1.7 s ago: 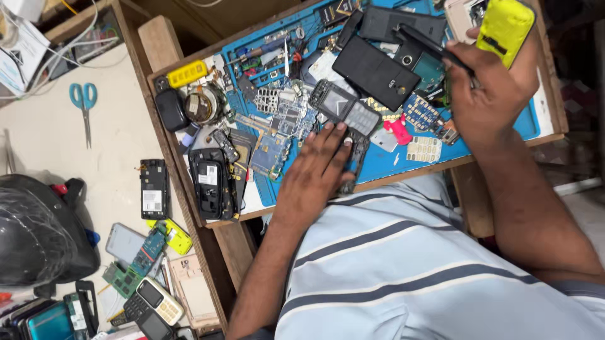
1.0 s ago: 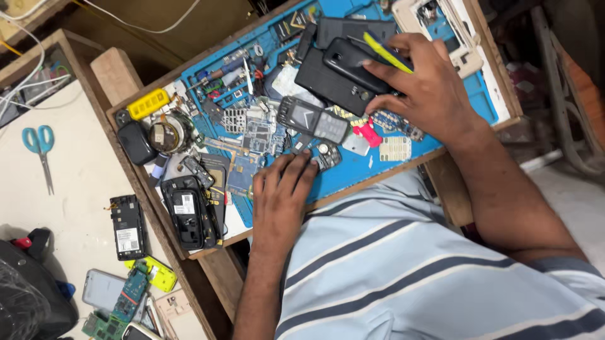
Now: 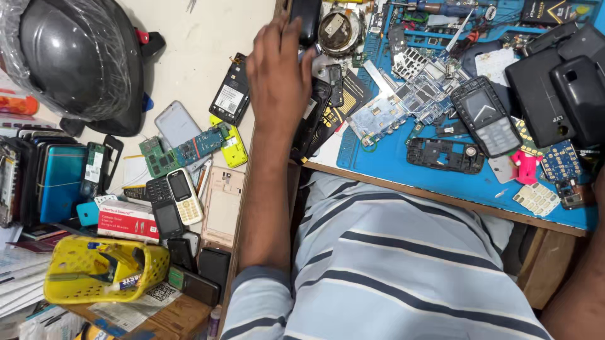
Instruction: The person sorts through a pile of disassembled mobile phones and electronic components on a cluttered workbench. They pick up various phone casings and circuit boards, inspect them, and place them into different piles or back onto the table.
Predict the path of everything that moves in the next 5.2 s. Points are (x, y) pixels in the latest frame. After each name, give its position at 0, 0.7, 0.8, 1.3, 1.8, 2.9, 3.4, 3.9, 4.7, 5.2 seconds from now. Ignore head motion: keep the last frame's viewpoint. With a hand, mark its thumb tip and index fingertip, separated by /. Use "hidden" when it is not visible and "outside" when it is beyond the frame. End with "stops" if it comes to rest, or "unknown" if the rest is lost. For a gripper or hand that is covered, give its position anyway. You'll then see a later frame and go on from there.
rounded glossy black back cover: (581, 94) (590, 79) outside outside outside (594, 77) (578, 71) (580, 77) (572, 78) (571, 75)
rectangular matte black back cover: (539, 99) (539, 99) (539, 99) (539, 99) (539, 99) (577, 59) (543, 69) (550, 73) (541, 75) (544, 71)
flat dark grey phone panel: (579, 45) (579, 45) (579, 45) (579, 45) (579, 45) (538, 48) (521, 47) (533, 52) (523, 58) (526, 59)
grey keypad phone front housing: (486, 117) (486, 117) (486, 117) (486, 117) (486, 117) (486, 117) (490, 95) (492, 114) (484, 123) (482, 124)
left hand: (309, 51)/(294, 19) (339, 41)/outside (358, 37)/outside (478, 142)/(496, 106) (499, 146)/(524, 118) (493, 138)/(518, 110) (475, 128)/(511, 107) (478, 128)/(500, 112) (485, 147)/(510, 101) (485, 148)/(511, 106)
right hand: (595, 131)/(596, 128) (559, 121)/outside (578, 125)/outside outside outside (586, 117)/outside (558, 126)/outside (561, 126)/outside (552, 128)/outside (553, 129)/outside

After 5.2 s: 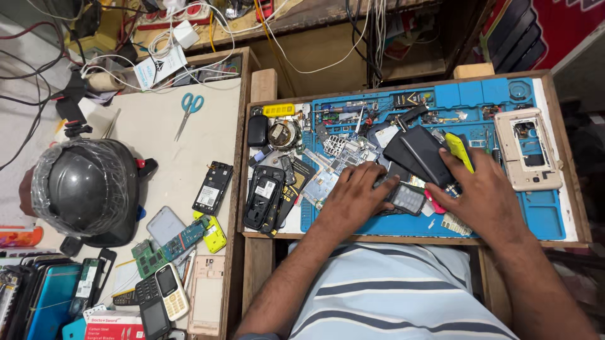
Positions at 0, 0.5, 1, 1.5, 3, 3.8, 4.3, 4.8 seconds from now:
yellow phone body: (459, 152) (479, 145) (418, 191) (396, 199) (426, 198) (429, 197) (424, 199) (420, 182)
rectangular matte black back cover: (416, 156) (421, 155) (415, 155) (403, 170) stops
grey keypad phone front housing: (399, 196) (402, 196) (397, 200) (377, 189) (394, 209) stops
slim black phone midframe: hidden hidden hidden hidden (363, 204) (419, 221) (409, 222) (368, 208)
left hand: (392, 209)/(396, 179) (395, 213)/(394, 182) (392, 225)/(388, 191) (367, 220)/(375, 206) (338, 199)/(334, 198) (390, 243)/(392, 228) (395, 239)/(388, 226) (371, 215)/(361, 214)
right hand: (428, 189)/(441, 151) (452, 171)/(450, 146) (404, 234)/(403, 192) (397, 238)/(391, 204) (411, 223)/(411, 208) (405, 228)/(412, 210) (404, 229)/(409, 214) (415, 205)/(406, 176)

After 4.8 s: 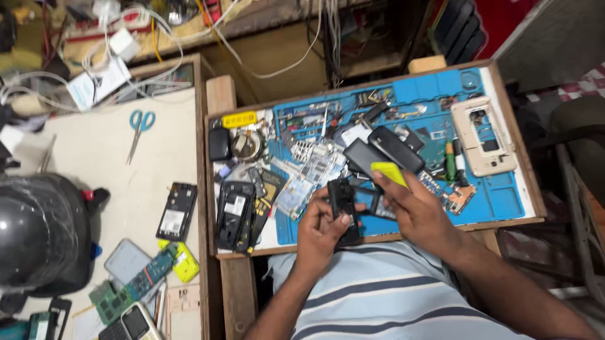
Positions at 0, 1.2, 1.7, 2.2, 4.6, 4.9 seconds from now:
yellow phone body: (389, 177) (374, 198) (387, 190) (364, 208) (384, 204) (384, 204)
slim black phone midframe: (342, 208) (344, 200) (329, 206) (342, 207) (333, 213) (333, 213)
wide black phone housing with white label: (233, 214) (233, 214) (233, 214) (233, 214) (291, 198) (288, 197)
left hand: (347, 217)/(336, 217) (345, 197)/(339, 182) (326, 203)/(316, 181) (331, 216)/(331, 198) (306, 195)/(279, 182) (294, 203)/(277, 196)
right hand: (387, 199)/(375, 173) (378, 208)/(373, 187) (398, 194)/(392, 168) (383, 209)/(365, 197) unknown

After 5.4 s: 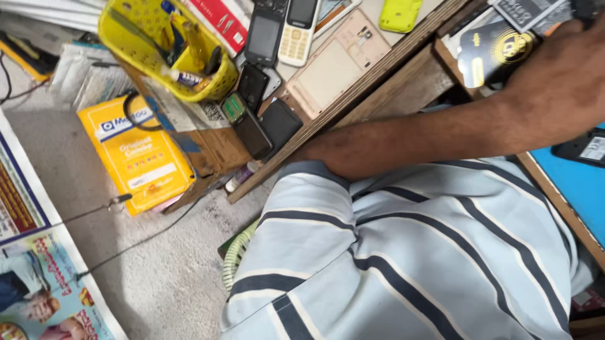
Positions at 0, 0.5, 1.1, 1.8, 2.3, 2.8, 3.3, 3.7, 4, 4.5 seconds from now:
wide black phone housing with white label: hidden hidden outside outside outside outside outside outside outside (553, 16)

